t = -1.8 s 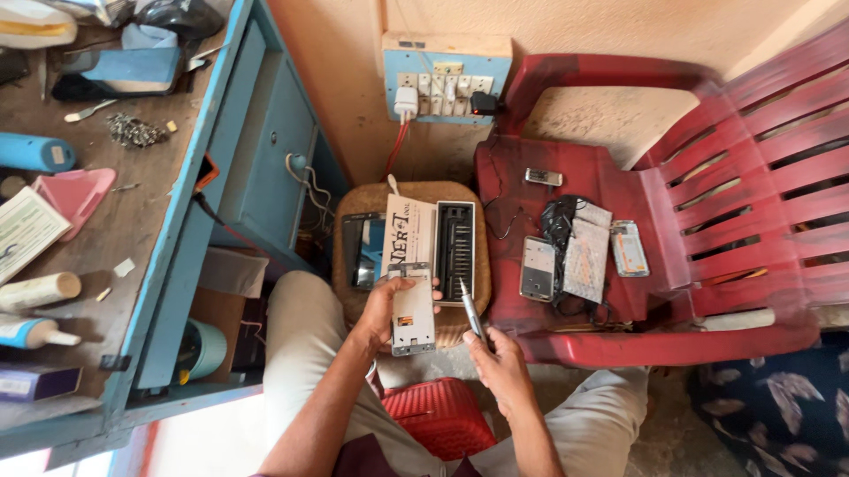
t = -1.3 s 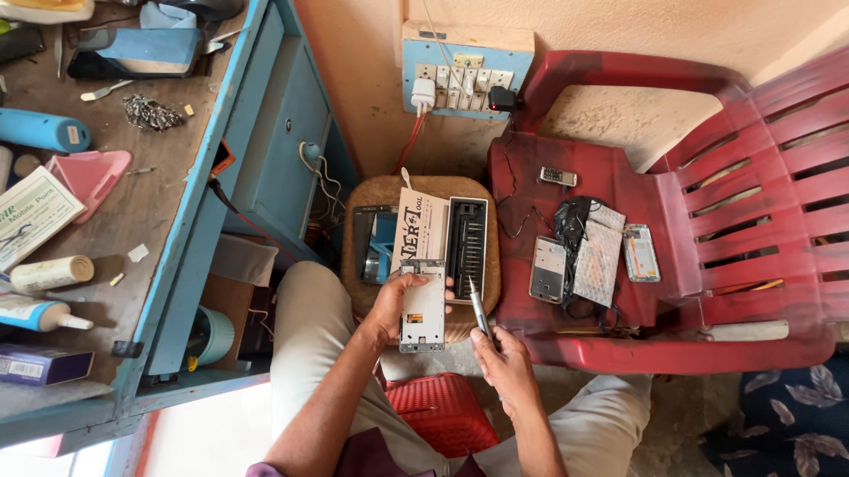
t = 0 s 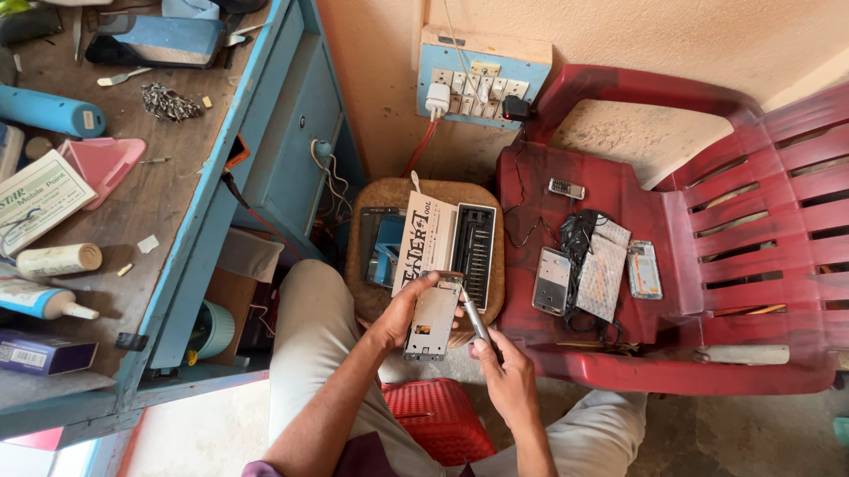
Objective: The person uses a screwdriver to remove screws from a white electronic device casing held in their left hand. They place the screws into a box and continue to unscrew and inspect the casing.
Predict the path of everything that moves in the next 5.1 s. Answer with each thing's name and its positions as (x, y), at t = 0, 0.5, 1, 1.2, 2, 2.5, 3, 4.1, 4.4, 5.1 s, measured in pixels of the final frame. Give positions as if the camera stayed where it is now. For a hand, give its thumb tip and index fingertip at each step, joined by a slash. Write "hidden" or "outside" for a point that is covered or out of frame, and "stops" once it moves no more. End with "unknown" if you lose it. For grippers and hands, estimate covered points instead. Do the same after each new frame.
silver pen-style screwdriver: (478, 322) (475, 320) (479, 317) (482, 318) (491, 342) (537, 331) (489, 346) (509, 335) (509, 343) (504, 339)
left hand: (433, 273)/(462, 287) (424, 264)/(464, 279) (419, 261)/(461, 276) (412, 257)/(456, 271) (412, 255)/(456, 273) (410, 254)/(454, 271) (427, 290)/(450, 281) (405, 254)/(450, 266) (403, 252)/(451, 267) (417, 258)/(463, 281)
right hand: (479, 342)/(478, 329) (477, 331)/(482, 314) (482, 330)/(489, 313) (485, 333)/(492, 317) (488, 335)/(479, 328) (539, 333)/(528, 312) (497, 333)/(486, 307) (506, 335)/(502, 315) (504, 335)/(500, 319) (496, 331)/(500, 314)

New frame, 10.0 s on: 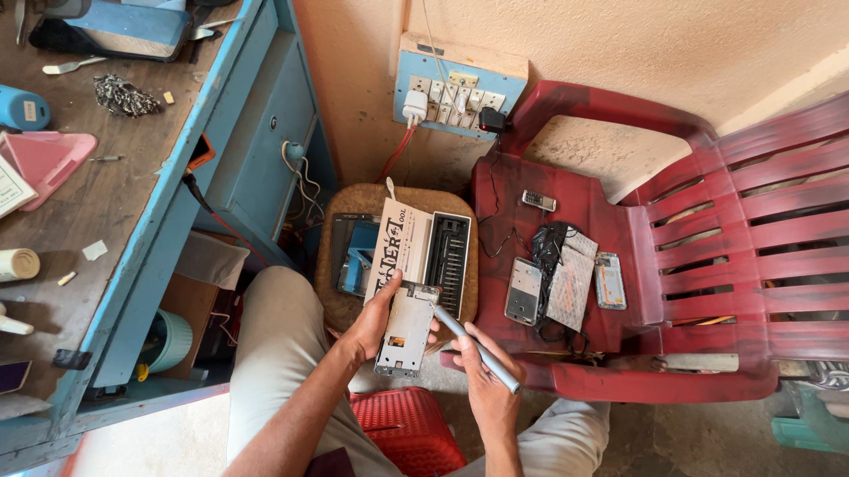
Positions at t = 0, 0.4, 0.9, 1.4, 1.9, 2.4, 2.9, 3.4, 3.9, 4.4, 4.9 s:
right hand: (465, 340)/(468, 324) (465, 341)/(469, 324) (465, 341)/(468, 325) (466, 341)/(468, 325) (466, 342)/(468, 325) (466, 341)/(468, 324) (467, 340)/(468, 324) (481, 337)/(482, 322) stops

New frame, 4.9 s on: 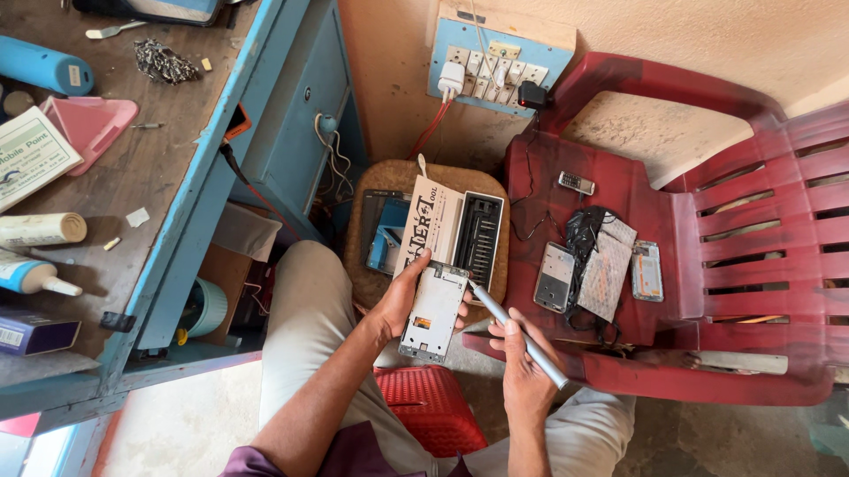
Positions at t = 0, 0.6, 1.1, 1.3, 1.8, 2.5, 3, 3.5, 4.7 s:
silver pen-style screwdriver: (517, 335) (518, 336) (518, 336) (518, 337) (518, 336) (535, 332) (514, 334) stops
right hand: (513, 324)/(513, 310) (512, 325)/(512, 311) (510, 326)/(511, 310) (511, 327)/(512, 311) (511, 326)/(512, 310) (532, 327)/(532, 309) (508, 326)/(510, 310) (505, 326)/(510, 309) (502, 323)/(506, 308)

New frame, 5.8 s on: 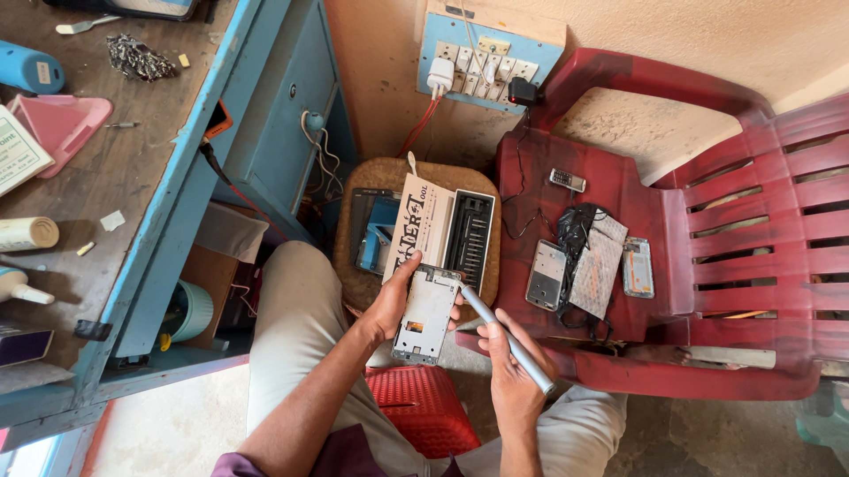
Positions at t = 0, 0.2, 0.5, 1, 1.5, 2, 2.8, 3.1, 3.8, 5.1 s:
silver pen-style screwdriver: (505, 337) (504, 336) (503, 336) (503, 336) (504, 335) (505, 333) (503, 331) (503, 330) (504, 331) (548, 334)
right hand: (496, 327)/(500, 310) (494, 326)/(499, 310) (491, 326)/(496, 309) (492, 325)/(497, 309) (495, 324)/(499, 308) (494, 322)/(497, 309) (493, 319)/(494, 308) (493, 319)/(493, 307) (493, 319)/(495, 308) (556, 323)/(543, 315)

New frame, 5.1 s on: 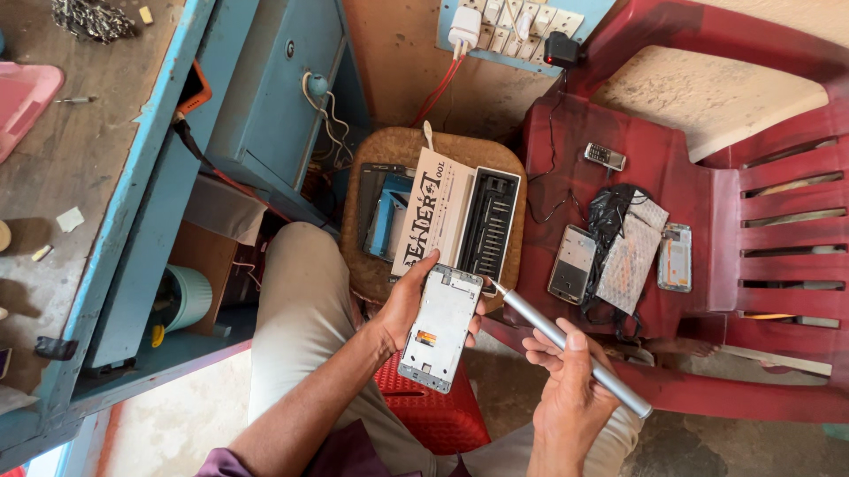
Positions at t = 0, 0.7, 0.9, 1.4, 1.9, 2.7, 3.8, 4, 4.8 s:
white phone casing: (439, 327) (440, 328) (442, 328) (437, 308) (433, 303) (433, 304) (428, 293) stops
silver pen-style screwdriver: (569, 348) (566, 347) (557, 350) (558, 364) (562, 370) (553, 365) (437, 367) (426, 372) (421, 385)
left hand: (435, 250)/(488, 282) (433, 252)/(486, 286) (437, 253)/(489, 286) (411, 239)/(468, 252) (411, 242)/(460, 246) (408, 241)/(461, 244) (398, 239)/(445, 235) (393, 236)/(440, 231) (389, 236)/(439, 226)
right hand: (579, 338)/(564, 325) (574, 336)/(560, 322) (559, 336)/(550, 323) (562, 350)/(553, 333) (564, 357)/(556, 340) (558, 353)/(547, 339) (429, 364)/(423, 337) (426, 362)/(419, 339) (416, 363)/(415, 346)

